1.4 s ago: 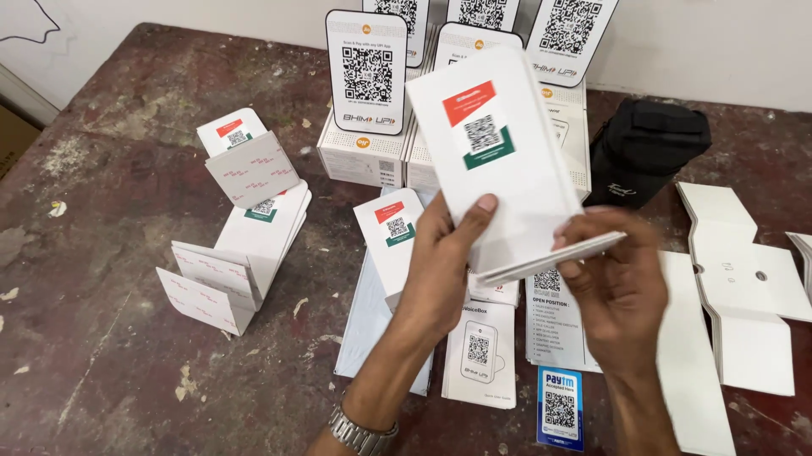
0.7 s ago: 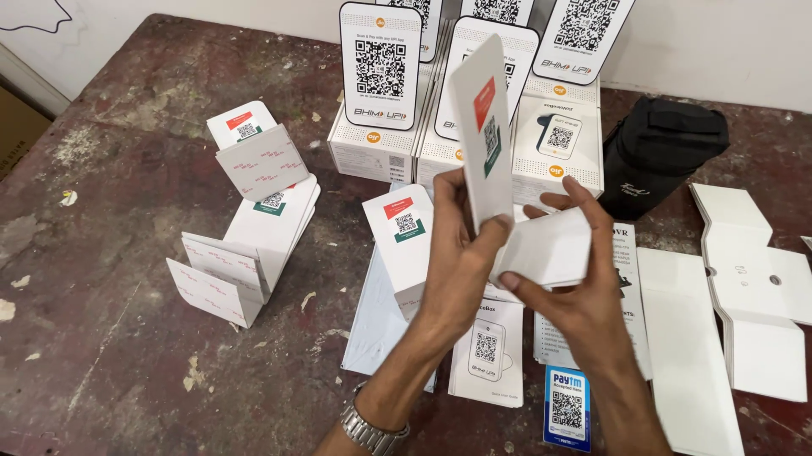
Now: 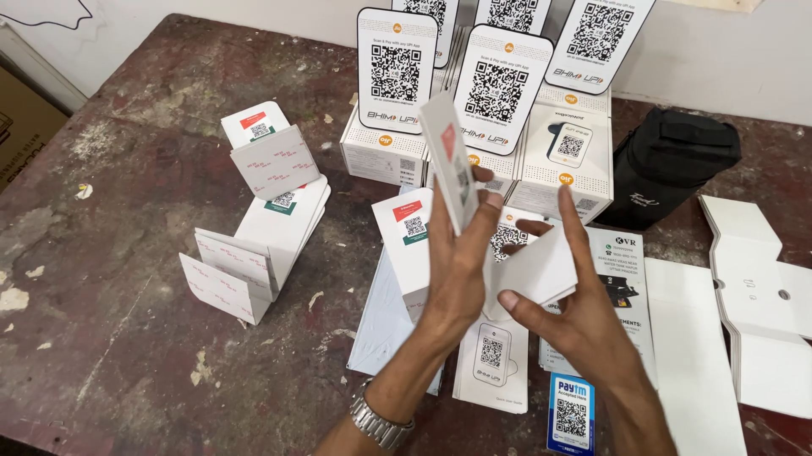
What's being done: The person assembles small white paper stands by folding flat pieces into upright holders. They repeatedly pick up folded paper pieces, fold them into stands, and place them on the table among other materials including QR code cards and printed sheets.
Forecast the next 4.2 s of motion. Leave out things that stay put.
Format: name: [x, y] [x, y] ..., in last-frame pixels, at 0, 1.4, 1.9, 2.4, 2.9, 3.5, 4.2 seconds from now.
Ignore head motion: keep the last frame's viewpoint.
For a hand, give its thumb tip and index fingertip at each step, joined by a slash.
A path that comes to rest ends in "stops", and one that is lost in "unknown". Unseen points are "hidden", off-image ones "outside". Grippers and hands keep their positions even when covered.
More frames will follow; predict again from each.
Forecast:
bunch of folded white QR stands: [472, 203] [452, 214] [510, 180] [530, 186] [558, 197] [570, 205] [597, 198]
folded white QR stand: [406, 243] [406, 243] [406, 243] [406, 243] [406, 243] [410, 243] [418, 222]
left hand: [500, 199]/[472, 157] [497, 186]/[415, 145] [513, 191]/[489, 166] [523, 202]/[517, 185] [533, 203]/[529, 204] [465, 295]/[467, 291] [449, 266]/[464, 247]
right hand: [503, 300]/[569, 195] [482, 310]/[490, 263] [563, 270]/[571, 256] [571, 254]/[587, 217] [576, 253]/[593, 238] [595, 253]/[605, 238] [622, 246]/[614, 228]

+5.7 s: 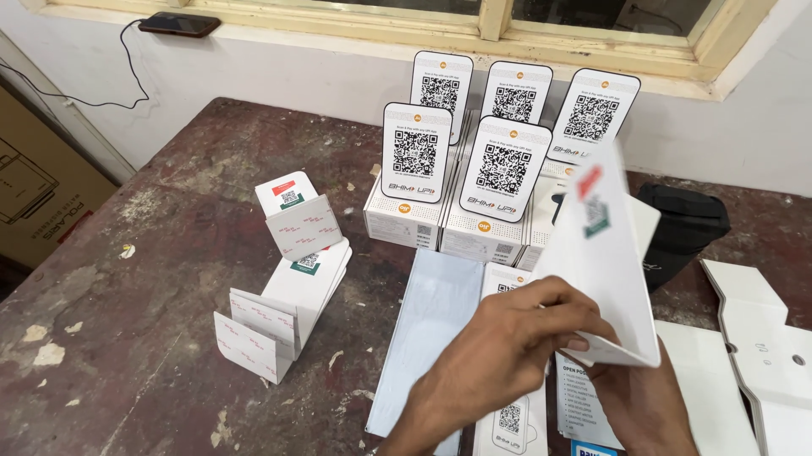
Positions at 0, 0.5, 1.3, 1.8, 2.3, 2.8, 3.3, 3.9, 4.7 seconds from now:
bunch of folded white QR stands: [634, 234] [641, 278] [572, 253] [572, 240] [578, 252] [569, 268] [595, 280] [556, 277] [579, 276]
left hand: [547, 346]/[604, 332] [547, 329]/[543, 301] [550, 271]/[535, 270] [555, 277]/[532, 258] [489, 252]/[522, 234] [497, 264]/[527, 265] [505, 261]/[515, 259] [471, 256]/[478, 292] [488, 247]/[485, 232]
right hand: [622, 314]/[591, 301] [625, 298]/[615, 291] [571, 314]/[575, 294] [572, 314]/[574, 290] [584, 321]/[574, 299] [551, 323]/[572, 295] [523, 341]/[561, 292] [518, 338]/[575, 273] [558, 332]/[557, 304]

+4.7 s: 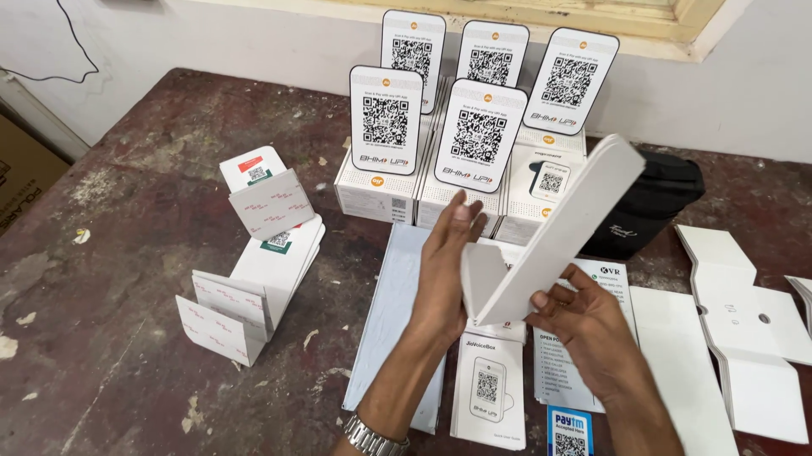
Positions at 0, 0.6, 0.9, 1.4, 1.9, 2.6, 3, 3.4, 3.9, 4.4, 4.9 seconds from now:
bunch of folded white QR stands: [556, 241] [615, 178] [605, 138] [586, 128] stops
stack of folded white QR stands: [266, 269] [266, 269] [266, 269] [266, 269] [266, 269] [266, 269] [269, 266] [312, 285] [506, 307] [584, 306] [551, 290]
left hand: [462, 213]/[461, 199] [535, 233]/[530, 211] [525, 191]/[523, 181] [525, 193]/[516, 173] [494, 224]/[498, 206] [231, 255]/[169, 236] [224, 267]/[192, 252] [221, 264]/[215, 237] [391, 249]/[406, 215] [480, 209]/[453, 189] [506, 220]/[444, 186]
right hand: [535, 297]/[534, 269] [587, 241]/[598, 224] [585, 202]/[602, 189] [571, 193]/[599, 179] [581, 228]/[596, 208] [288, 316]/[295, 275] [275, 296]/[281, 280] [355, 284]/[346, 273] [599, 265]/[572, 250] [669, 248]/[649, 264] [649, 263]/[629, 271]

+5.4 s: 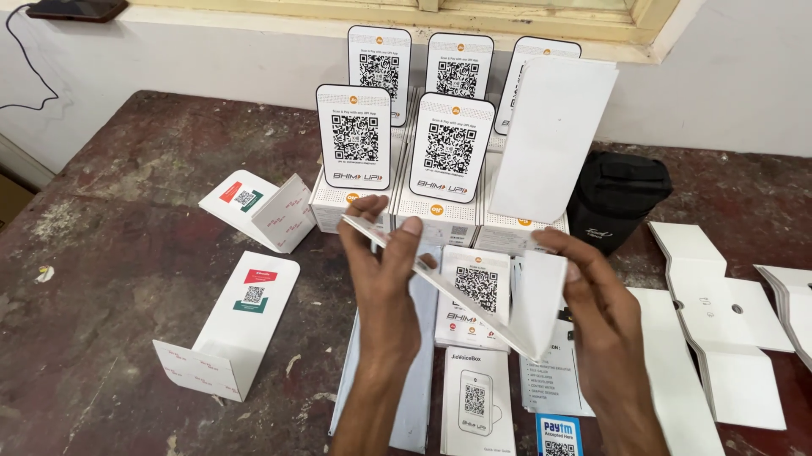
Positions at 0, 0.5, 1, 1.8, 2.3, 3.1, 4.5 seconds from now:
bunch of folded white QR stands: [552, 139] [552, 139] [552, 139] [556, 139] [563, 159] [483, 222] [449, 255]
stack of folded white QR stands: [457, 291] [444, 296] [472, 246] [450, 244] [444, 235] [450, 227] hidden
left hand: [410, 229]/[376, 201] [445, 229]/[365, 191] [536, 273]/[417, 225] [483, 261]/[400, 219] [482, 256]/[391, 210] [519, 277]/[418, 213] [473, 258]/[442, 230]
right hand: [567, 268]/[543, 245] [464, 350]/[465, 298] [525, 309]/[529, 287] [544, 210]/[576, 183] [551, 233]/[569, 219] [526, 301]/[527, 282] [477, 331]/[525, 246]

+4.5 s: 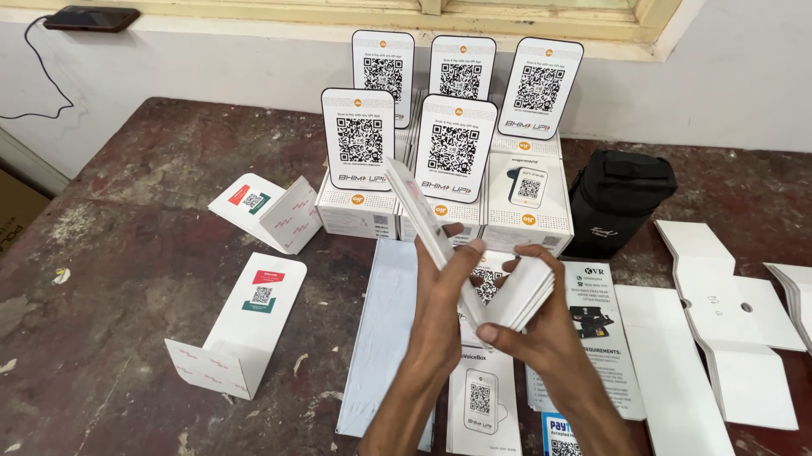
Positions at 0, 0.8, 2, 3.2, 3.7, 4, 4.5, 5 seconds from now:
bunch of folded white QR stands: [450, 253] [422, 253] [426, 262] [419, 263] [450, 257] [466, 263] [462, 262] [456, 261]
left hand: [472, 255]/[443, 229] [438, 264]/[444, 238] [428, 246]/[447, 231] [430, 259]/[445, 237] [473, 253]/[453, 229] [485, 250]/[458, 223] [486, 257]/[423, 220] [479, 248]/[413, 220]
right hand: [478, 327]/[525, 244] [458, 344]/[518, 237] [459, 351]/[514, 252] [460, 356]/[513, 253] [492, 335]/[536, 246] [517, 329]/[547, 249] [517, 332]/[547, 254] [529, 297]/[545, 247]

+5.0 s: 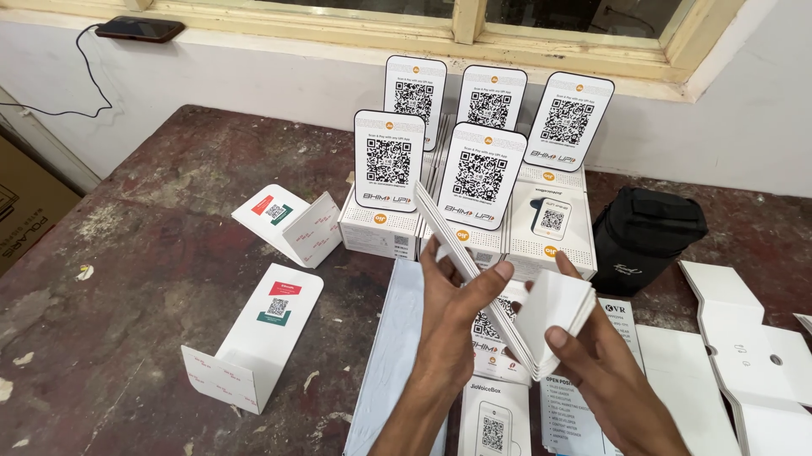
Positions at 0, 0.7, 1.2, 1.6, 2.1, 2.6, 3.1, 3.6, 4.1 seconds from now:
bunch of folded white QR stands: [485, 285] [520, 245] [571, 236] [574, 240] [619, 217] [585, 185] [576, 181] stops
folded white QR stand: [261, 338] [261, 338] [261, 338] [261, 338] [261, 338] [261, 338] [261, 338] [261, 338] [243, 326]
left hand: [507, 273]/[436, 239] [539, 273]/[473, 226] [535, 274]/[522, 255] [539, 284]/[532, 272] [545, 273]/[546, 250] [538, 259]/[521, 219] [495, 290]/[502, 225] [338, 302]/[334, 254] [266, 271]/[273, 233]
right hand: [552, 326]/[568, 274] [545, 319]/[544, 315] [580, 302]/[558, 298] [576, 303]/[569, 287] [601, 273]/[590, 259] [577, 244]/[597, 237] [580, 262]/[594, 232] [372, 363]/[376, 316] [279, 374]/[288, 350]

